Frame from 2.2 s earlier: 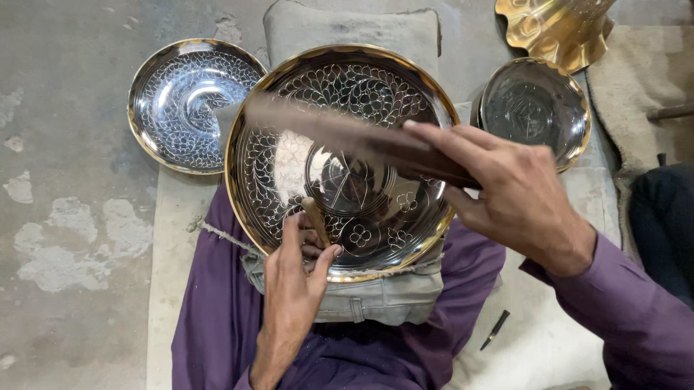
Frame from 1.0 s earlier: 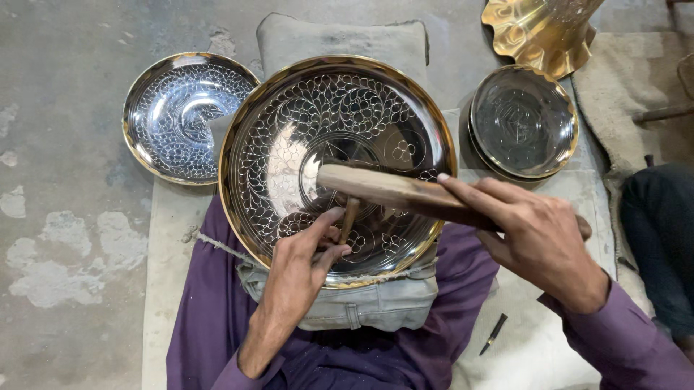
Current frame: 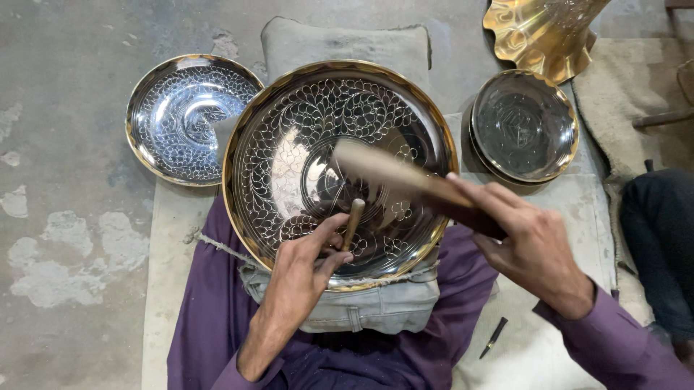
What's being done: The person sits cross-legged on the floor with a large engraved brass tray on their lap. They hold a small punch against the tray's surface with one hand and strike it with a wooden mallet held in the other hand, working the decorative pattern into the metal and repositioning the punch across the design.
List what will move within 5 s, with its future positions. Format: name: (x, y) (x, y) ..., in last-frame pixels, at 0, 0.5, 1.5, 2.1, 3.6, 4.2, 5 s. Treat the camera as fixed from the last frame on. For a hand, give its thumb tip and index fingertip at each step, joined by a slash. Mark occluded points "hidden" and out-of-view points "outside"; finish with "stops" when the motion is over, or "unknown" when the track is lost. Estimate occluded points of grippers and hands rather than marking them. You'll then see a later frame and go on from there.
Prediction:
wooden mallet stick: (445, 195) (462, 211) (460, 163) (407, 157) (417, 175) (458, 216) (464, 276)
small engraving punch: (352, 224) (369, 233) (328, 219) (326, 224) (323, 229) (361, 228) (366, 226)
left hand: (347, 256)/(347, 217) (356, 262)/(366, 221) (339, 248)/(325, 212) (336, 252)/(323, 218) (340, 253)/(319, 221) (352, 253)/(355, 215) (351, 254)/(364, 219)
right hand: (473, 229)/(451, 168) (477, 263)/(484, 207) (461, 251)/(471, 196) (454, 195)/(429, 139) (451, 191)/(420, 145) (486, 241)/(455, 192) (478, 311)/(483, 266)

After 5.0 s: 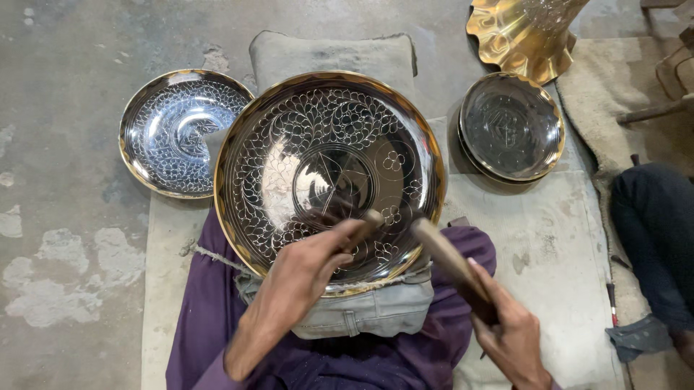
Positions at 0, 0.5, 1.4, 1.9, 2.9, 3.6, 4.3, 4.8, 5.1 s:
wooden mallet stick: (461, 276) (436, 209) (395, 172) (422, 181) (437, 201) (455, 274) (446, 198) (441, 200) (433, 188)
small engraving punch: (361, 231) (329, 232) (312, 245) (321, 241) (353, 237) (371, 242) (347, 237) (334, 243) (318, 253)
left hand: (348, 260)/(359, 224) (337, 263)/(324, 223) (334, 267)/(308, 237) (337, 264)/(316, 228) (348, 269)/(348, 229) (351, 270)/(367, 234) (346, 268)/(341, 225) (344, 268)/(327, 232) (335, 270)/(311, 244)
right hand: (476, 311)/(479, 266) (469, 245)/(455, 194) (438, 197)/(408, 156) (453, 192)/(421, 153) (481, 238)/(454, 179) (477, 316)/(476, 264) (487, 243)/(461, 182) (459, 203)/(411, 178) (438, 190)/(394, 169)

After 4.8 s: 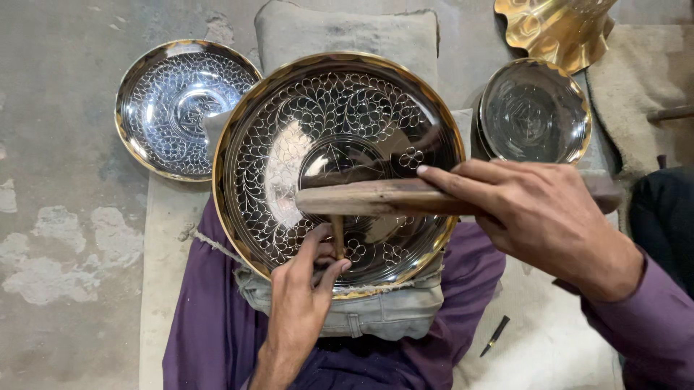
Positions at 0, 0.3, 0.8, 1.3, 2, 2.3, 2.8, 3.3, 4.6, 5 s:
wooden mallet stick: (455, 197) (448, 186) (464, 179) (432, 173) (459, 187) (434, 177) (462, 202) (536, 269) (573, 277) (441, 145)
small engraving punch: (338, 235) (321, 244) (323, 238) (324, 236) (335, 237) (338, 231) (369, 234) (393, 258) (320, 217) (318, 221)
left hand: (348, 261)/(332, 223) (339, 263)/(315, 234) (342, 260)/(318, 229) (343, 260)/(317, 229) (347, 257)/(330, 226) (352, 261)/(335, 226) (359, 268)/(363, 225) (369, 277)/(397, 241) (329, 249)/(315, 210) (325, 253)/(314, 207)
right hand: (474, 202)/(425, 172) (454, 189)/(408, 163) (472, 179)/(426, 153) (452, 182)/(413, 138) (463, 191)/(419, 163) (467, 194)/(435, 144) (504, 244)/(493, 180) (490, 288)/(519, 261) (430, 284)/(453, 270) (450, 234)/(465, 173)

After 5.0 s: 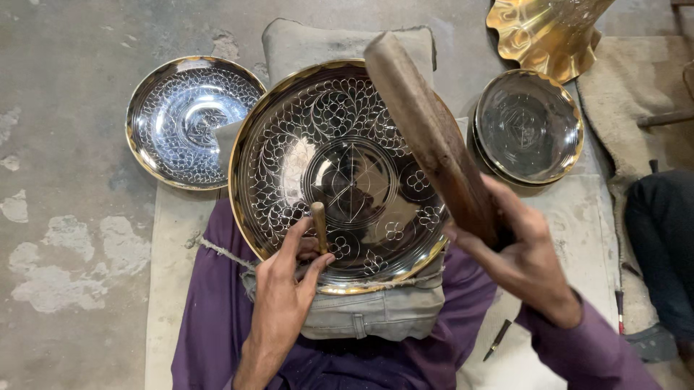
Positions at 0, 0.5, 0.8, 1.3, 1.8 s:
wooden mallet stick: (439, 152) (439, 188) (407, 180) (423, 174) (430, 182)
small engraving punch: (321, 227) (313, 234) stops
left hand: (328, 258)/(317, 213) (327, 258)/(306, 226) stops
right hand: (450, 237)/(463, 178) (459, 191)/(407, 167) (453, 194)/(409, 150) (452, 199)/(415, 148) (444, 190)/(401, 159)

